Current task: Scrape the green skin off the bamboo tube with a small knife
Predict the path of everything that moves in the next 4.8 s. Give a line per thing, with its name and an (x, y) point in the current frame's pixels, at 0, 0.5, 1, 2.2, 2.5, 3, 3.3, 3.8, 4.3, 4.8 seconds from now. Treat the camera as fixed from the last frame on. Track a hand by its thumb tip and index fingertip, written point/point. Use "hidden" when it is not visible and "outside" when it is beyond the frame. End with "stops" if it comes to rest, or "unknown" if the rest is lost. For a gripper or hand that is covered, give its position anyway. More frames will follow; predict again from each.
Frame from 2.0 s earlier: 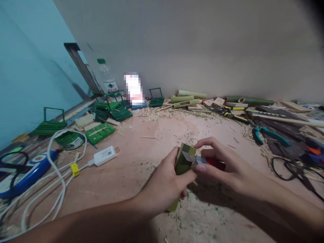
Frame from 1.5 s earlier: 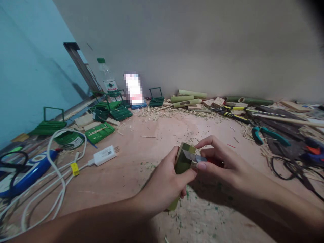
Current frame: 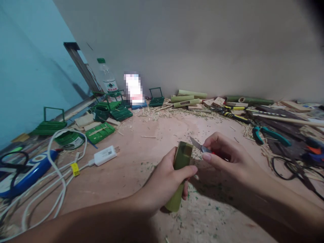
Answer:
green bamboo tube: (179, 171) (178, 171) (178, 168) (178, 169) (179, 169) (179, 170) (185, 180) (179, 168) stops
small red-handled knife: (207, 151) (200, 155) (199, 159) (202, 152) (199, 158) (198, 157) (208, 137) (203, 154) (198, 158) (212, 134)
left hand: (199, 167)/(191, 158) (197, 165)/(189, 159) (193, 163)/(188, 157) (196, 163)/(188, 156) (198, 162)/(190, 158) (195, 165)/(189, 158) (204, 175)/(195, 164) (199, 163)/(189, 155) (194, 162)/(187, 155) (200, 166)/(190, 157)
right hand: (200, 152)/(206, 154) (197, 157)/(195, 160) (196, 162)/(194, 163) (200, 154)/(195, 157) (197, 161)/(197, 168) (197, 159)/(198, 169) (205, 137)/(208, 150) (198, 157)/(196, 163) (196, 163)/(197, 172) (209, 134)/(209, 144)

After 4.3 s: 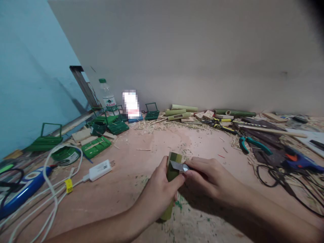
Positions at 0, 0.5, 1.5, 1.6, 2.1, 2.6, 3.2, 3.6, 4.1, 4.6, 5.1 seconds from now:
green bamboo tube: (171, 180) (171, 180) (170, 182) (170, 182) (173, 189) (172, 181) stops
small red-handled knife: (188, 169) (200, 145) (190, 171) (190, 171) (194, 154) (198, 154) (190, 171) (191, 165) (198, 152) (190, 170) (188, 171)
left hand: (185, 173)/(179, 166) (190, 176)/(182, 169) (189, 181)/(182, 173) (188, 181)/(182, 171) (191, 186)/(182, 177) (189, 170)/(183, 167) (191, 181)/(184, 172) (188, 180)/(184, 172) (190, 180)/(181, 172) (188, 179)/(182, 171) (189, 177)/(183, 172)
right hand: (186, 174)/(188, 182) (197, 146)/(198, 155) (187, 175)/(191, 183) (187, 175)/(192, 184) (191, 156)/(199, 168) (194, 157)/(194, 162) (187, 175)/(189, 181) (188, 170)/(193, 180) (194, 153)/(198, 162) (186, 172)/(190, 181) (184, 174)/(190, 184)

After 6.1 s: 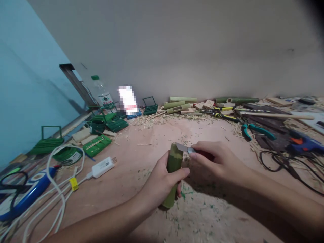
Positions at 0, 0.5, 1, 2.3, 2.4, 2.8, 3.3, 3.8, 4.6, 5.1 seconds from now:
green bamboo tube: (173, 171) (173, 172) (173, 172) (175, 172) (173, 171) (175, 171) (174, 172) (172, 172) (183, 182) (175, 173)
small red-handled knife: (194, 152) (190, 162) (190, 163) (197, 145) (196, 147) (193, 159) (191, 163) (189, 161) (201, 138) (197, 147)
left hand: (192, 168)/(182, 160) (190, 168)/(183, 160) (188, 168)/(183, 161) (191, 167)/(179, 155) (190, 165)/(176, 156) (190, 170)/(184, 160) (189, 168)/(183, 161) (187, 168)/(181, 162) (194, 179)/(188, 171) (190, 168)/(185, 160)
right hand: (190, 154)/(193, 162) (187, 165)/(193, 175) (186, 166)/(193, 176) (193, 148)/(196, 155) (193, 150)/(194, 156) (187, 161)/(191, 169) (186, 167)/(192, 176) (186, 165)/(191, 174) (196, 140)/(204, 151) (193, 150)/(195, 156)

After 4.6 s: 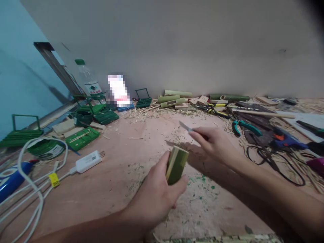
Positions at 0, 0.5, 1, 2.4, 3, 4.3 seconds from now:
green bamboo tube: (174, 175) (166, 167) (165, 166) (164, 166) (165, 167) (166, 168)
small red-handled knife: (194, 132) (189, 141) (183, 156) (181, 154) (185, 147) (188, 146)
left hand: (185, 173)/(180, 165) (182, 162)/(177, 154) (181, 161)/(176, 155) (179, 159)/(173, 156) (180, 163)/(175, 155) (182, 165)/(177, 155)
right hand: (189, 134)/(196, 145) (186, 144)/(187, 150) (178, 159)/(183, 166) (177, 158)/(183, 166) (181, 150)/(185, 157) (185, 150)/(186, 156)

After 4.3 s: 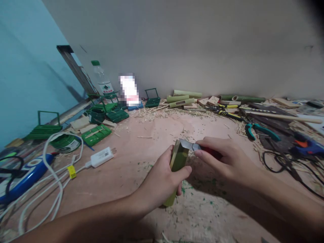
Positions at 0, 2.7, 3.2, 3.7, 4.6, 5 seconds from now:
green bamboo tube: (176, 169) (237, 190) (187, 172) (150, 159) (173, 167) (175, 173)
small red-handled knife: (200, 148) (210, 126) (212, 126) (212, 126) (195, 150) (193, 154)
left hand: (192, 167)/(187, 156) (205, 208)/(216, 202) unknown
right hand: (196, 152)/(197, 158) (205, 129)/(205, 136) (209, 127)/(215, 139) (208, 128)/(212, 139) (191, 151)/(192, 158) (189, 157)/(192, 165)

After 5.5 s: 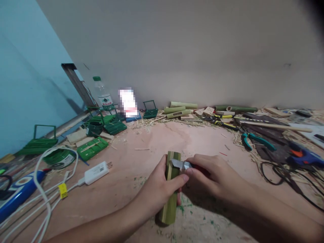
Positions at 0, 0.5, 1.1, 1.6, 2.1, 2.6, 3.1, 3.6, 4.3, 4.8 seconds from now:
left hand: (189, 175)/(178, 166) (189, 171)/(178, 164) (191, 176)/(180, 165) (192, 180)/(181, 165) (191, 177)/(181, 163) stops
right hand: (186, 169)/(185, 174) (187, 170)/(181, 152) (187, 173)/(180, 152) (187, 176)/(179, 154) (187, 175)/(178, 154) (187, 175)/(179, 154) (187, 175)/(178, 155) (186, 176)/(177, 155) (186, 175)/(177, 155) (186, 175)/(178, 163)

